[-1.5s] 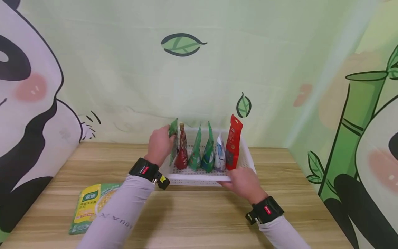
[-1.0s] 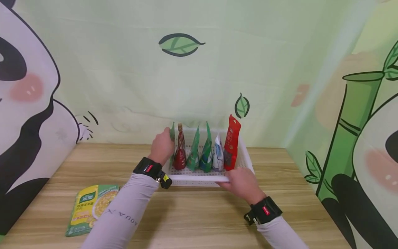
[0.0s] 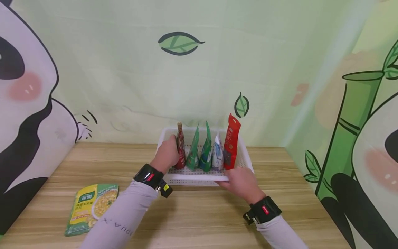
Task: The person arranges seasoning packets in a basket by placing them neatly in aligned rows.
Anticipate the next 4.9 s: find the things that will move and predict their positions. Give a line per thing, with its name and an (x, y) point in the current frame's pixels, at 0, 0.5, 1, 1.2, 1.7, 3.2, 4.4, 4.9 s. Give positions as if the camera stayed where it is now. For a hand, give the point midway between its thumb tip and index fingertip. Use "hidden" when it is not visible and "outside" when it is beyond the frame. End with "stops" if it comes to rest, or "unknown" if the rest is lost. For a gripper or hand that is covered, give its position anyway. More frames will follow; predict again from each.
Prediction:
yellow and green corn soup packet: (91, 209) (91, 209) (91, 209) (91, 209) (95, 209) hidden (156, 179) (177, 175)
left hand: (177, 145) (173, 151) (150, 159) (131, 171) (82, 212) unknown

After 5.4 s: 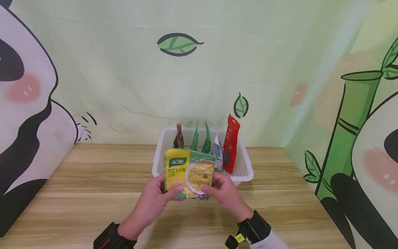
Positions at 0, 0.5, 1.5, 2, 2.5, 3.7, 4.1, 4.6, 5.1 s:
yellow and green corn soup packet: (189, 174) (193, 173) (192, 159) (183, 162) (172, 169) (158, 163) (157, 152) (161, 144) (164, 146)
left hand: (182, 177) (185, 176) (204, 160) (192, 164) (176, 162) (159, 163) (155, 151) (160, 140) (163, 139)
right hand: (197, 176) (193, 175) (195, 169) (181, 179) (203, 175) (215, 178) stops

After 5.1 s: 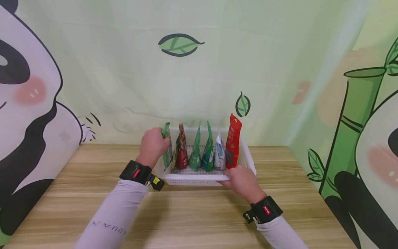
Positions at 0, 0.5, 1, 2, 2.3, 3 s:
yellow and green corn soup packet: (167, 146) (170, 147) (172, 149) stops
left hand: (165, 139) (169, 142) (171, 144) (173, 149) (172, 151) (171, 159)

